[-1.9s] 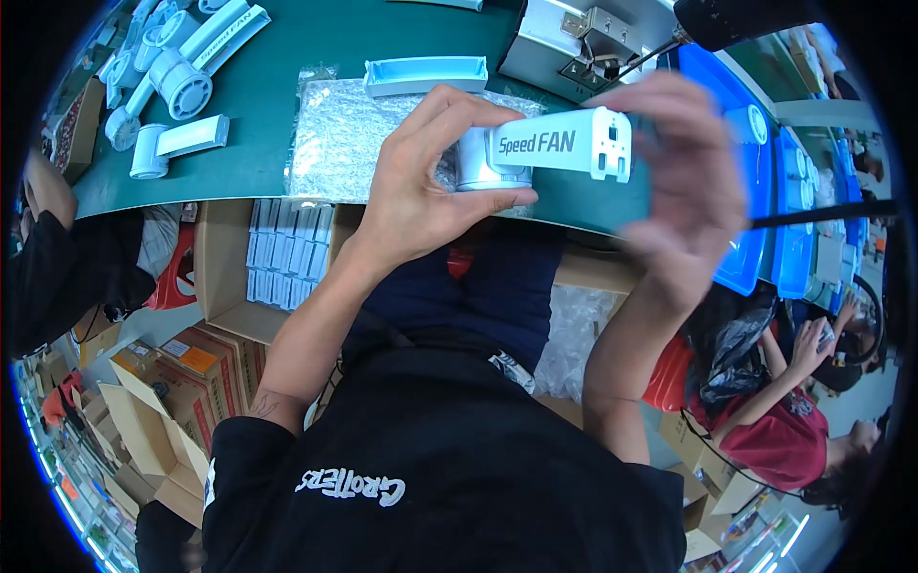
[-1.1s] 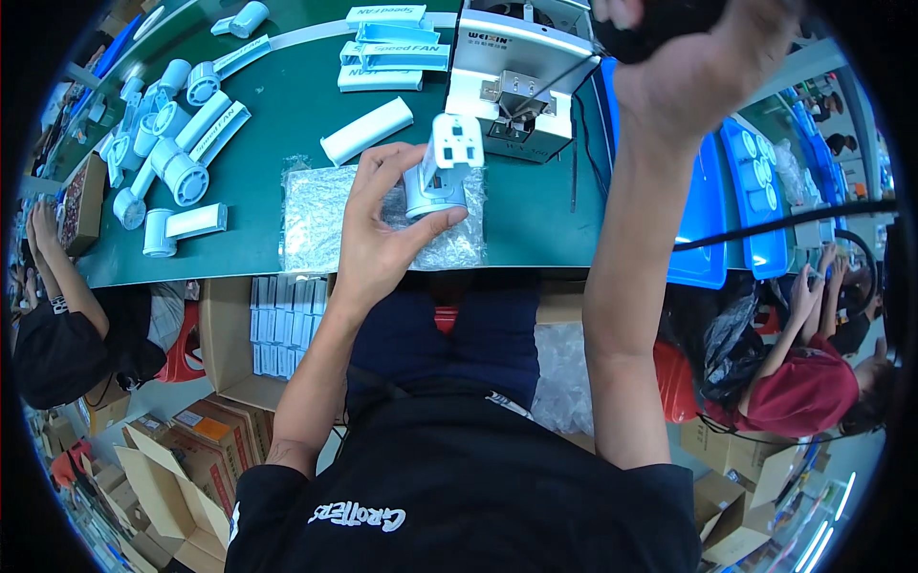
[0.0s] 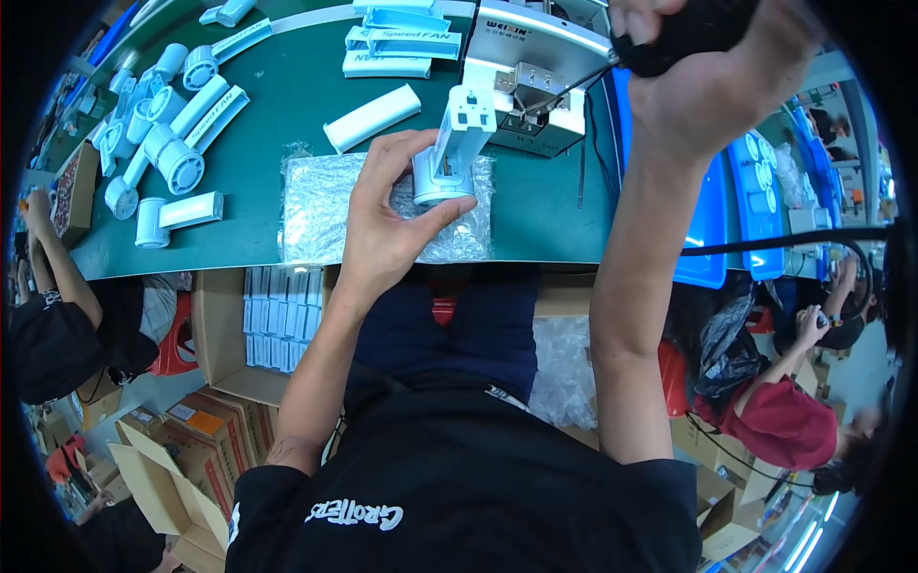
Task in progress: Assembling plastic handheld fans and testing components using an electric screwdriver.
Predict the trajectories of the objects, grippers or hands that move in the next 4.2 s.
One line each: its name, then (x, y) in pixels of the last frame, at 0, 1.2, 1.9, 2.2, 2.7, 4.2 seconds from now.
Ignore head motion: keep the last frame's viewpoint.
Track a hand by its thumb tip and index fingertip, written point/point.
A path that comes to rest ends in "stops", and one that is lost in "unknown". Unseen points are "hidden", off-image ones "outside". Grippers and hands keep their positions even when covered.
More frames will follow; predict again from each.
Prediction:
black electric screwdriver: (688, 29) (715, 82) (664, 55) (672, 60) (646, 66) (625, 46)

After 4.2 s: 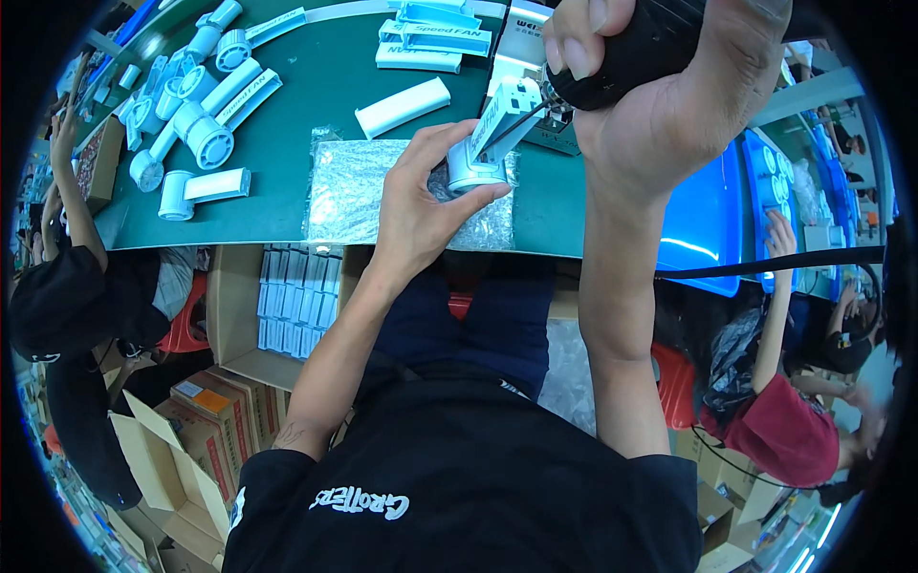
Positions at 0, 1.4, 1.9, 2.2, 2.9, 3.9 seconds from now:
light blue handheld fan assembly: (489, 140) (495, 141) (547, 144) (486, 132) (471, 134) (479, 130)
black electric screwdriver: (645, 46) (647, 53) (677, 89) (722, 64) (642, 37) (616, 44)
left hand: (502, 193)/(476, 127) (501, 195)/(480, 127) (534, 197)/(508, 128) (498, 184)/(465, 122) (491, 183)/(463, 127) (498, 179)/(465, 119)

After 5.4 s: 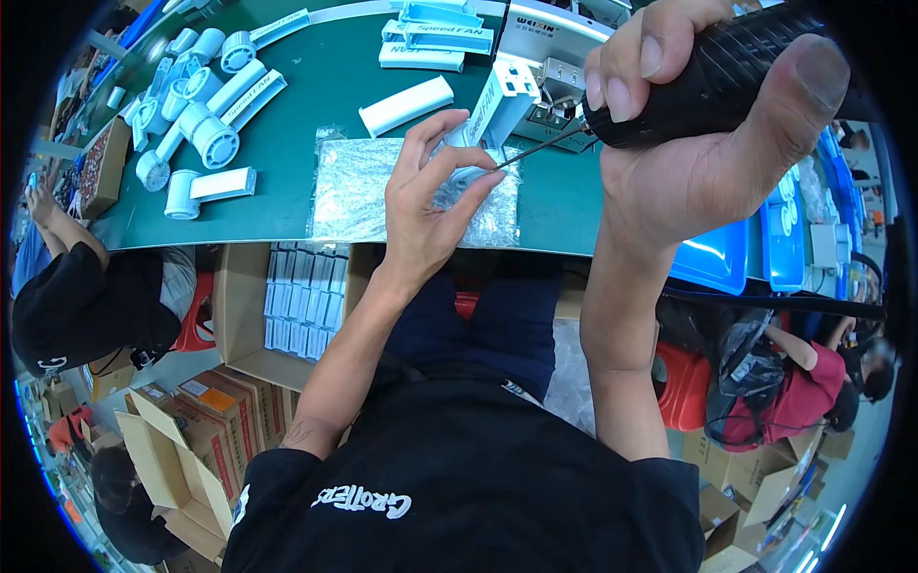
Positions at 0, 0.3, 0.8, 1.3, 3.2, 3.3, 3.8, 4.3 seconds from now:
light blue handheld fan assembly: (491, 117) (490, 118) (494, 125) (488, 127) hidden outside outside outside
black electric screwdriver: (710, 83) (710, 79) (723, 82) (628, 43) (775, 5) stops
left hand: (497, 182)/(490, 163) (496, 180)/(493, 165) (500, 177)/(460, 139) (498, 176)/(454, 131) outside outside (303, 155)/(302, 113) (336, 301)/(333, 270)

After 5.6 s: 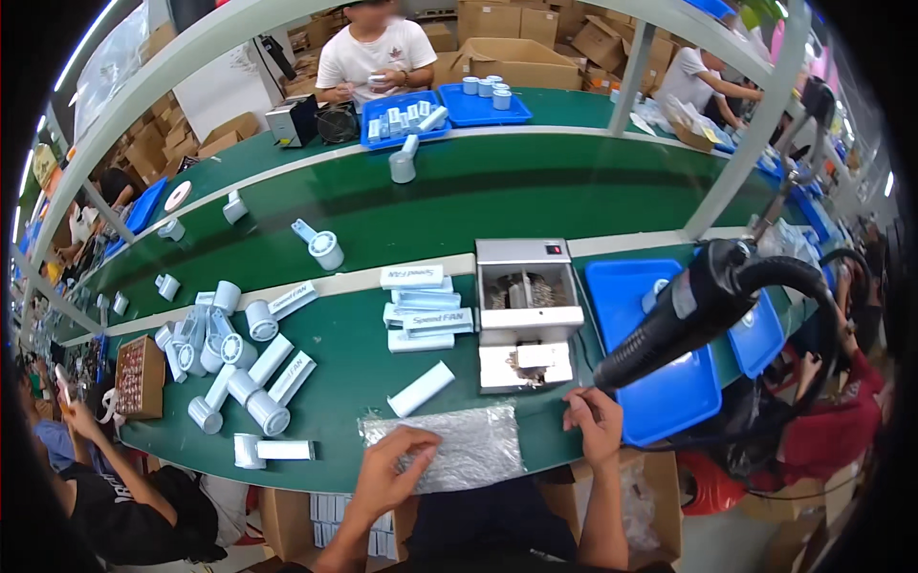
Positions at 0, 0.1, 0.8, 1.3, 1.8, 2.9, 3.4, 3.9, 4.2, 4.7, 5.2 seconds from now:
black electric screwdriver: (681, 312) (681, 312) (681, 312) (690, 326) (702, 308) (639, 266) stops
light blue fan handle shell: (420, 388) (420, 388) (420, 388) (420, 388) (412, 396) (433, 406) (428, 402) (420, 409) (404, 400) (407, 399) (452, 398)
light blue cylindrical fan head: (656, 297) hidden hidden hidden hidden hidden (664, 294) (647, 465) (510, 487) (474, 475) (481, 484)
left hand: (433, 453)/(436, 438) (418, 451)/(412, 422) unknown
right hand: (578, 401)/(569, 403) (574, 398)/(565, 398) (577, 396)/(570, 396) (576, 388)/(619, 339) (686, 343)/(666, 258) (661, 292)/(682, 273) (683, 291)/(673, 300) (653, 408)/(635, 410) (483, 447)/(459, 418) (442, 443)/(443, 452) (464, 446)/(441, 403)

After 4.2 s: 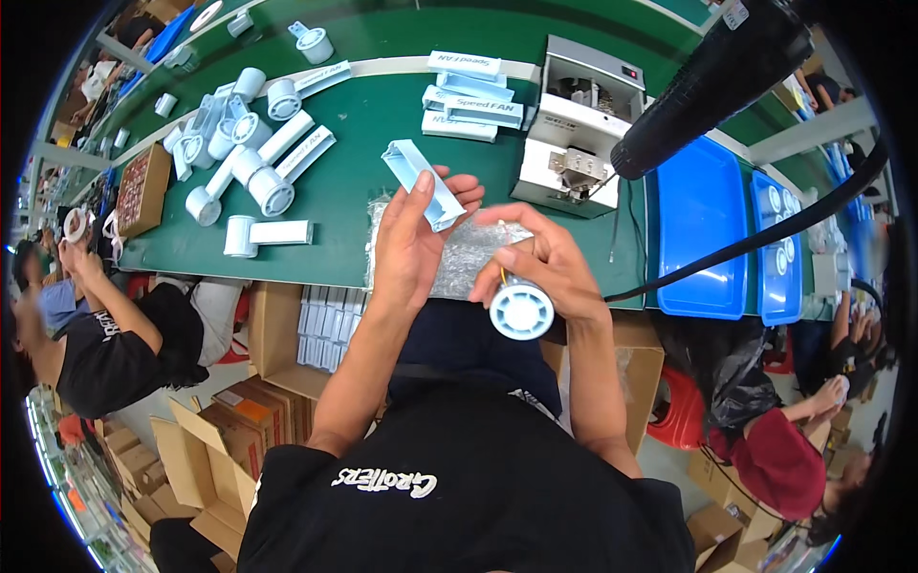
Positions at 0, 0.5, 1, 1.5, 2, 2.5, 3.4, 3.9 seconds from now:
light blue fan handle shell: (423, 183) (426, 184) (477, 192) (523, 167) (516, 202) (514, 216) (509, 234) (501, 231)
light blue cylindrical fan head: (521, 308) (481, 289) (494, 294) (500, 267) (469, 236) (474, 240) (473, 242) (462, 242)
left hand: (422, 176)/(446, 171) (444, 191)/(451, 174) (484, 218)/(480, 177) (515, 293)/(497, 195) (486, 268)/(469, 201) (496, 268)/(484, 203) (499, 268)/(489, 203) (492, 260)/(485, 210)
right hand: (501, 250)/(480, 215) (453, 244)/(452, 258) (479, 248)/(462, 198) (501, 217)/(494, 182) (484, 225)/(490, 198) (495, 239)/(499, 209) (510, 254)/(495, 212) (502, 251)/(490, 209)

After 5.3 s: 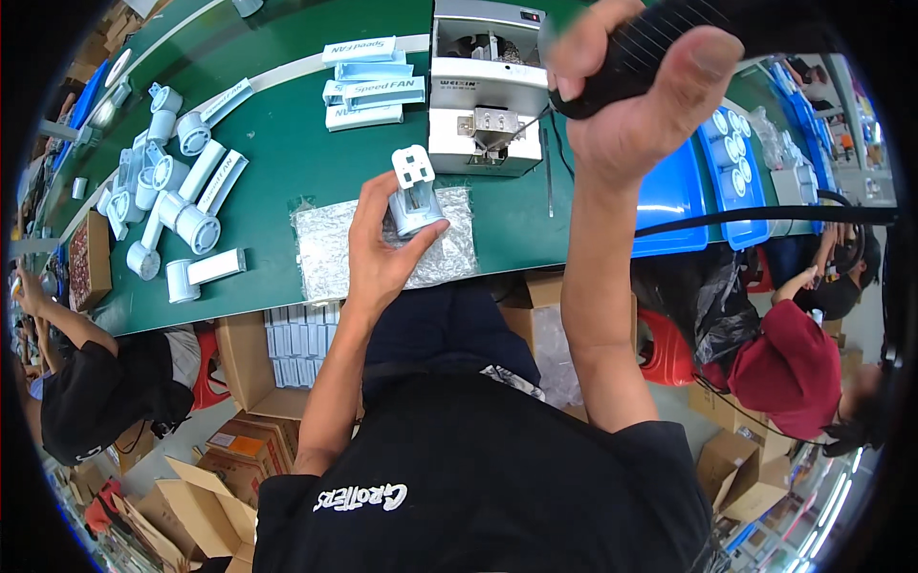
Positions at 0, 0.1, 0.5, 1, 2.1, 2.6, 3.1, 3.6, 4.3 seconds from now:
black electric screwdriver: (660, 46) (613, 43) (575, 40) (645, 71) (640, 89) (661, 122) (667, 110) (672, 104) (649, 89)
light blue fan handle shell: (413, 179) (415, 180) (415, 177) (420, 173) (423, 174) (412, 234) (441, 220) (435, 231) (418, 230)
light blue cylindrical fan head: (416, 215) (415, 217) (415, 212) (416, 212) (414, 210) hidden hidden hidden (439, 212)
left hand: (441, 226)/(412, 180) (440, 228)/(410, 182) (440, 226)/(412, 179) (443, 223)/(411, 174) (443, 225)/(407, 169) (460, 225)/(431, 214) (459, 211)/(450, 193) (455, 219)/(450, 202) (460, 227)/(449, 199)
right hand: (740, 27)/outside (707, 5)/outside (719, 39)/outside (759, 136)/(576, 99) (636, 169)/(536, 86) (691, 166)/(620, 40) (704, 157)/(648, 32) (707, 165)/(641, 15) (653, 178)/(521, 118)

